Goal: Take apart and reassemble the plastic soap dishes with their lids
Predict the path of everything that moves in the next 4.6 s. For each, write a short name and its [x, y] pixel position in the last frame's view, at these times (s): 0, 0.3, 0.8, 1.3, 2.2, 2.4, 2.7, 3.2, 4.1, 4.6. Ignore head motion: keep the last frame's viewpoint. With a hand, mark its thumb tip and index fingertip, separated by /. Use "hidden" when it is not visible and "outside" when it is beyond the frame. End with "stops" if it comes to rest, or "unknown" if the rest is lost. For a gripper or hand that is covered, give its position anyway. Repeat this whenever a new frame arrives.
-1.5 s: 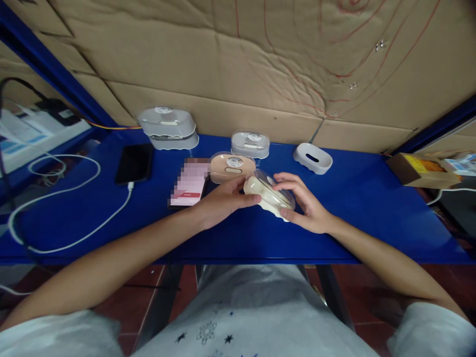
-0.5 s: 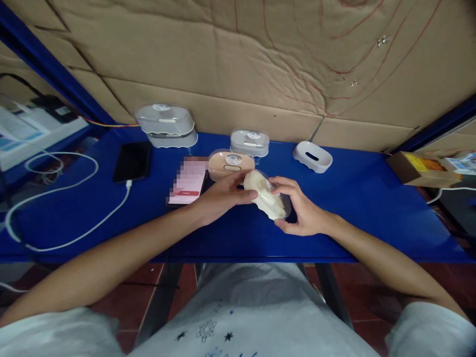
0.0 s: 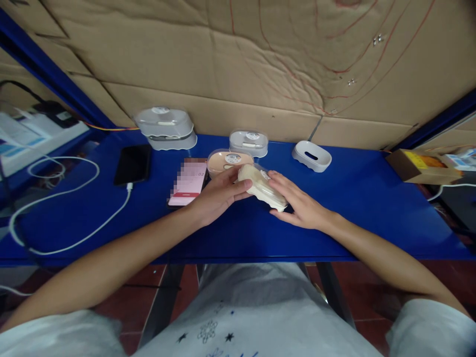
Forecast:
clear soap dish lid: [266, 183] [268, 182] [272, 180] [266, 182] [270, 180] [270, 181] [268, 181] [269, 180] [278, 167] [278, 169]
left hand: [255, 180]/[257, 168] [251, 179]/[253, 165] [251, 179]/[253, 163] [259, 193]/[257, 161] [242, 173]/[250, 167] [244, 175]/[250, 167] [247, 173]/[254, 165] [248, 177]/[254, 163] [256, 194]/[259, 167] [255, 199]/[260, 167]
right hand: [272, 214]/[269, 180] [273, 220]/[271, 179] [274, 213]/[274, 183] [271, 228]/[271, 181] [272, 221]/[277, 180] [273, 220]/[281, 180] [276, 224]/[273, 179] [278, 212]/[277, 184] [281, 182]/[284, 171] [307, 160]/[313, 149]

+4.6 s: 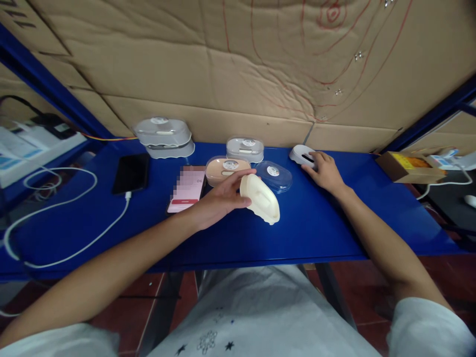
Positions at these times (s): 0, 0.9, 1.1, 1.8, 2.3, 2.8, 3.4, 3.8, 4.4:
clear soap dish lid: [274, 177] [274, 177] [274, 177] [274, 177] [275, 163] [261, 180] [262, 181] [261, 180] [281, 158]
grey slotted soap tray: [304, 157] [263, 190] [260, 189] [257, 187] [258, 189] [257, 191] [258, 190] [256, 189] [279, 164]
left hand: [252, 203]/[256, 172] [252, 197]/[254, 168] [251, 194]/[253, 168] [252, 188]/[252, 168] [250, 189]/[254, 172] [247, 191]/[252, 170] [241, 183]/[247, 170] [241, 183]/[247, 170] [236, 181]/[237, 160]
right hand: [301, 164]/[306, 154] [268, 223]/[270, 172] [267, 221]/[268, 175] [283, 183]/[281, 159] [289, 177]/[282, 158] [286, 205]/[276, 173] [270, 227]/[276, 172] [270, 221]/[274, 173] [286, 182]/[288, 153]

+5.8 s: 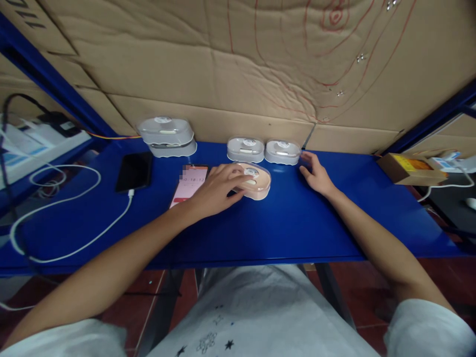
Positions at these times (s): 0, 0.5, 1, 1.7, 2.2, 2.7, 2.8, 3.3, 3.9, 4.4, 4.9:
peach slotted soap tray: [251, 182] [267, 188] [265, 207] [263, 200] [264, 194] [269, 192] [269, 191] [271, 183] [269, 190] [267, 186] [260, 194]
clear soap dish lid: [251, 177] [268, 183] [265, 200] [277, 172] stops
cream soap dish base: hidden hidden [264, 208] [263, 201] [260, 214] [246, 220] [247, 219] [261, 205] [228, 137] [244, 192] [241, 192]
left hand: [244, 189]/[253, 179] [251, 205]/[267, 192] [256, 224]/[261, 176] [251, 216]/[251, 200] [253, 222]/[256, 177] [232, 241]/[256, 191] [229, 236]/[255, 194] [244, 229]/[258, 182] [206, 136]/[228, 143] [256, 209]/[256, 167] [259, 214]/[255, 163]
right hand: [299, 166]/[300, 152] [278, 201]/[271, 176] [277, 217]/[269, 197] [278, 208]/[269, 193] [275, 209]/[265, 201] [277, 209]/[271, 200] [277, 209]/[271, 201] [277, 216]/[276, 199] [275, 201]/[268, 193] [277, 206]/[268, 192] [265, 224]/[255, 198]

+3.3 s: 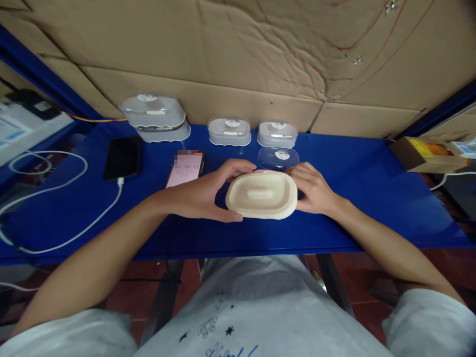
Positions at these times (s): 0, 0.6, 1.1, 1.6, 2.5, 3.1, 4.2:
peach slotted soap tray: [272, 170] [270, 177] [268, 173] [259, 182] [253, 179] [259, 180] [258, 178]
clear soap dish lid: [278, 158] [278, 158] [278, 158] [278, 158] [277, 160] [260, 175] [258, 173]
cream soap dish base: [261, 194] [222, 115] [242, 180] [239, 180] [254, 179] [260, 180] [259, 178]
left hand: [243, 220]/[257, 169] [194, 113]/[222, 123] [255, 199]/[255, 152] [259, 204]/[254, 148] [248, 189]/[247, 152] [256, 192]/[250, 158] [255, 192]/[252, 152]
right hand: [279, 206]/[277, 187] [277, 190]/[269, 181] [278, 196]/[269, 181] [266, 214]/[254, 187] [281, 176]/[281, 157] [273, 196]/[268, 165] [268, 206]/[269, 164]

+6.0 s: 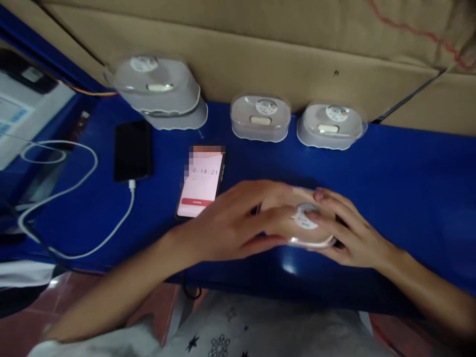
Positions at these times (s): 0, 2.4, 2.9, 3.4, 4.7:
peach slotted soap tray: [299, 222] [391, 135] stops
clear soap dish lid: [301, 214] [399, 128] stops
clear soap dish lid: [261, 112] [261, 112] [261, 112] [261, 112] [291, 207]
grey slotted soap tray: [260, 121] [260, 121] [260, 121] [260, 121] [284, 212]
right hand: [311, 245]/[309, 218] [398, 148]/[400, 130] outside outside [307, 237]/[301, 190]

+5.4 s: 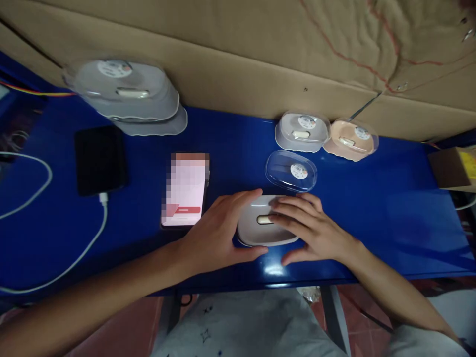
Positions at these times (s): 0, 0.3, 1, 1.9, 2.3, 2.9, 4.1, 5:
clear soap dish lid: [291, 171] [291, 171] [291, 171] [291, 171] [293, 171] [263, 209] [399, 152] [333, 133]
grey slotted soap tray: [266, 220] [280, 212] [326, 178] [257, 207] [259, 210] [260, 213] [394, 157] [330, 140]
cream soap dish base: [265, 220] [256, 240] [261, 216] [259, 205] [261, 208] [262, 210] [394, 157] [328, 140]
left hand: [265, 248]/[263, 190] [264, 251]/[257, 187] [260, 240]/[258, 209] [247, 202]/[253, 193] [236, 186]/[255, 198] [236, 189]/[254, 198] [249, 198]/[257, 210] [258, 213]/[259, 221]
right hand: [281, 254]/[269, 218] [286, 243]/[284, 218] [321, 221]/[325, 190] [284, 225]/[281, 189] [305, 195]/[302, 166] [282, 237]/[277, 203] [404, 166]/[419, 160] [345, 162]/[365, 136]

